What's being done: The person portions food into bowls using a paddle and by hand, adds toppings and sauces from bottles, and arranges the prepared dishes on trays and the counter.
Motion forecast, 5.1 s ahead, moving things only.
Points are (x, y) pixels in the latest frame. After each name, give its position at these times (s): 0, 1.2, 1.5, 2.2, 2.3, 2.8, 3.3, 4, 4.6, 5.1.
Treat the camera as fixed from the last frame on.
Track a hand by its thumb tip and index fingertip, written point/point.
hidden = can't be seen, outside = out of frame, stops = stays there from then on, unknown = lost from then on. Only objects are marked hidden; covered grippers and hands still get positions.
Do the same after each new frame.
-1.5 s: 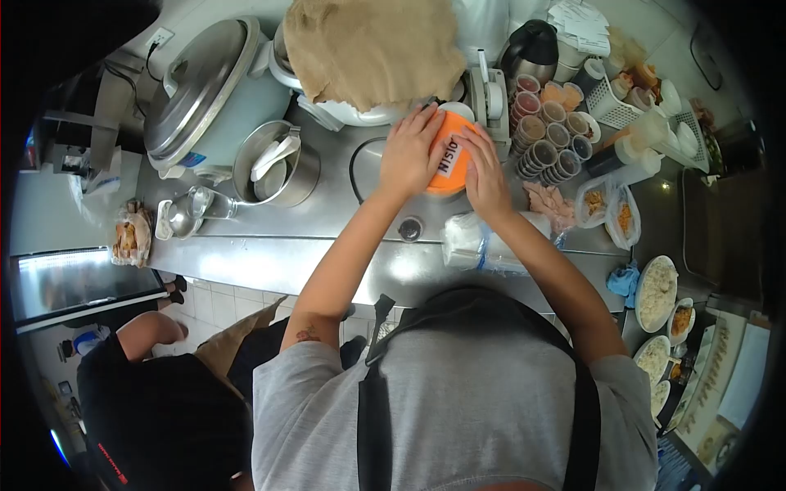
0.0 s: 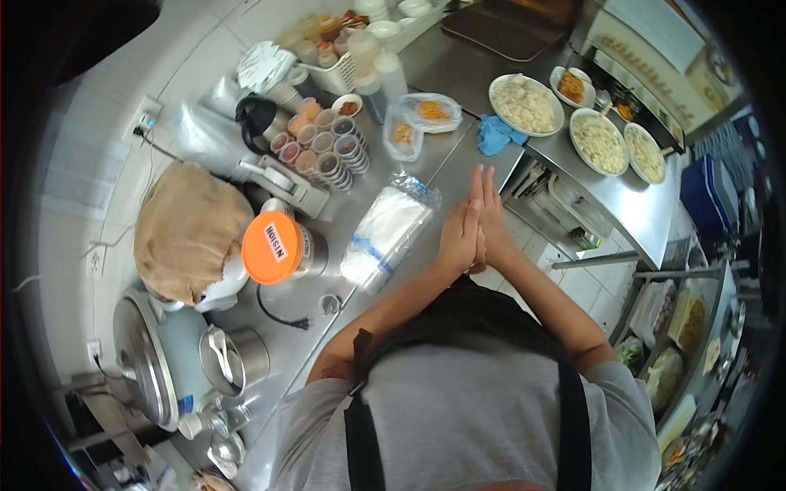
pink cloth: (476, 252) (533, 261) (451, 302) (315, 369) stops
blue cloth: (499, 135) (499, 135) (499, 135) (558, 183) (530, 163) (481, 152) (479, 149) stops
large white rice paddle: (219, 351) (219, 351) (219, 351) (219, 351) (217, 345) (206, 386) (235, 376) (230, 342) (229, 338) (223, 331)
left hand: (474, 204)/(481, 207) (507, 225)/(524, 230) (406, 305)/(437, 299) (251, 368)/(228, 378) (218, 354)/(196, 357) (202, 420)/(205, 425) (280, 392)/(281, 403) (279, 355)/(282, 369) (199, 362)/(184, 358) (229, 369)/(235, 375)
right hand: (458, 212)/(479, 169) (546, 271)/(530, 240) (510, 184)/(497, 164) (533, 171)/(540, 165) (510, 148)/(517, 143) (468, 141)/(458, 129) (398, 171)/(390, 167) (244, 364)/(244, 366) (234, 349)/(235, 351) (232, 343)/(232, 346)

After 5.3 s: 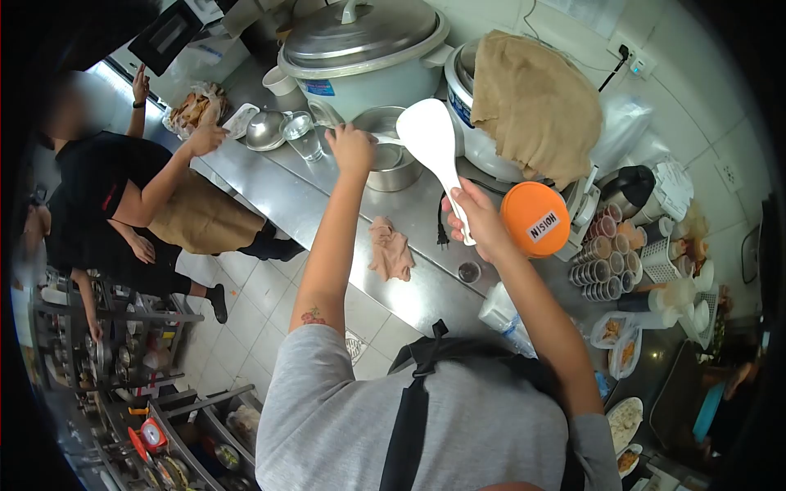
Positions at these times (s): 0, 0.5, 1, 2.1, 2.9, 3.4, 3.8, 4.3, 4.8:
large white rice paddle: (436, 155) (421, 156) (439, 153) (555, 123) (644, 445) (637, 434) (640, 428) (623, 451) (634, 456)
small white rice paddle: (384, 140) (372, 139) (382, 139) (407, 140) hidden hidden hidden hidden hidden
left hand: (371, 143)/(365, 139) (375, 135)/(378, 135) (360, 150)/(358, 143) (536, 87)/(533, 67) (508, 115)/(489, 104) (645, 381)/(642, 378) (651, 410)/(651, 403) (636, 403)/(635, 398) (652, 417)/(651, 413)
right hand: (454, 192)/(444, 188) (437, 186)/(429, 187) (460, 190)/(452, 185) (574, 164)/(575, 142) (617, 470)/(630, 467) (634, 465)/(641, 449) (643, 464)/(651, 448) (605, 486)/(622, 475) (618, 484)/(632, 474)

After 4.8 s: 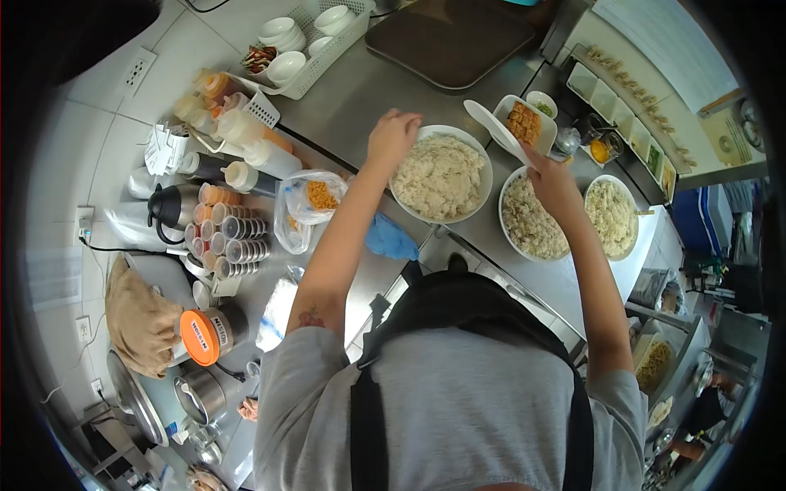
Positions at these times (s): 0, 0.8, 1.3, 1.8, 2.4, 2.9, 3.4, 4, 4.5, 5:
large white rice paddle: (497, 131) (451, 168) (437, 194) (444, 177) (476, 193) (491, 198) (439, 174) (482, 138) (487, 151) (377, 245)
left hand: (418, 120)/(418, 118) (386, 215)/(381, 215) (358, 248)/(355, 242) (378, 212)/(376, 209) (391, 218)/(389, 210) (387, 240)/(387, 231) (402, 275)/(401, 268) (380, 260)/(378, 257) (389, 252)/(388, 246) (401, 310)/(400, 285)
right hand: (534, 172)/(522, 142) (495, 202)/(483, 178) (480, 227)/(471, 204) (494, 202)/(477, 181) (544, 200)/(516, 188) (542, 187)/(515, 182) (487, 150)/(459, 151) (521, 142)/(495, 133) (532, 154)/(507, 143) (450, 266)/(412, 243)

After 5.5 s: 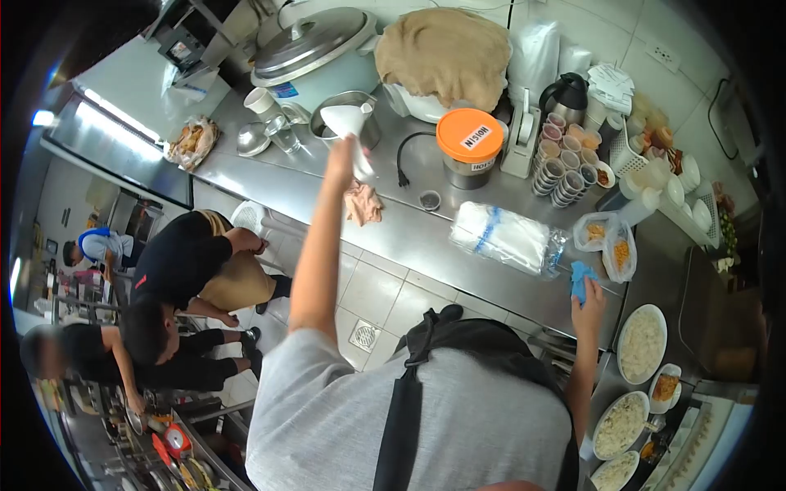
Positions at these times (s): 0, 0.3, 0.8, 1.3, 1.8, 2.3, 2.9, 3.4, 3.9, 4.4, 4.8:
blue cloth: (581, 279) (585, 288) (585, 364) (684, 330) (659, 307) (627, 357) (612, 375) stops
large white rice paddle: (349, 129) (347, 112) (355, 110) stops
white bowl of plain rice: (641, 345) (641, 345) (641, 345) (642, 346) (632, 336) (642, 316) (641, 327) stops
left hand: (350, 135)/(360, 143) (335, 104)/(343, 116) (529, 225)/(525, 229) (650, 312)/(644, 308) (657, 303)/(652, 297) (632, 330)/(625, 342) (623, 324)/(616, 312) (625, 324)/(622, 314) (607, 330)/(609, 316) (608, 255)/(609, 246) (613, 262)/(618, 241)
right hand: (574, 296)/(585, 276) (576, 309)/(589, 291) (602, 363)/(594, 364) (686, 335)/(691, 322) (667, 304)/(659, 301) (641, 363)/(638, 355) (647, 399)/(656, 389) (666, 466)/(665, 465) (653, 311)/(652, 304) (624, 262)/(628, 261) (621, 257)/(622, 251)

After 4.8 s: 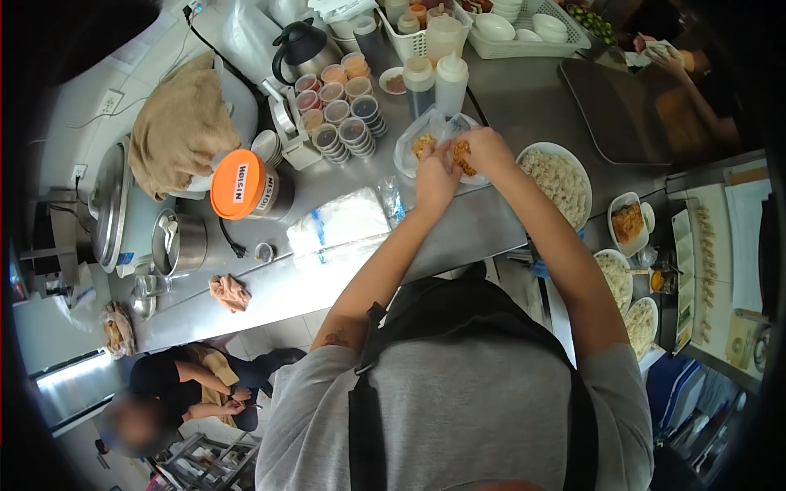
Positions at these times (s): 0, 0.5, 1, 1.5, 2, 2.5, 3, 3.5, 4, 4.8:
pink cloth: (230, 292) (230, 292) (230, 292) (230, 292) (230, 292) (230, 292) (230, 292) (230, 292) (239, 288) (476, 343)
left hand: (457, 167)/(447, 141) (454, 163)/(446, 139) (409, 205)/(408, 181) (437, 205)/(437, 180) (417, 218)/(415, 195) (442, 229)/(449, 209) (486, 302)/(503, 294) (269, 276)/(255, 266) (249, 288)/(234, 282) (478, 355)/(479, 346)
right hand: (465, 152)/(462, 145) (464, 148)/(461, 139) (578, 175)/(573, 166) (570, 157)/(563, 148) (583, 172)/(578, 166) (581, 229)/(590, 215) (468, 396)/(488, 391) (489, 359)/(513, 352) (488, 360)/(505, 344) (469, 347)/(471, 337)

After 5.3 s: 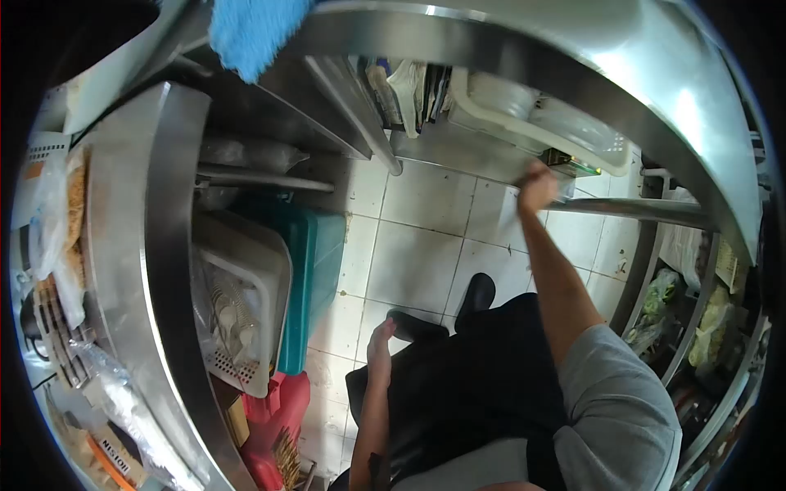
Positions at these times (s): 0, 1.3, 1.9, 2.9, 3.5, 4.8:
pink cloth: (538, 179) outside outside hidden hidden hidden
left hand: (387, 326)/(390, 320) (290, 440)/(317, 434) outside unknown
right hand: (530, 167)/(539, 166) outside/(332, 480) outside unknown

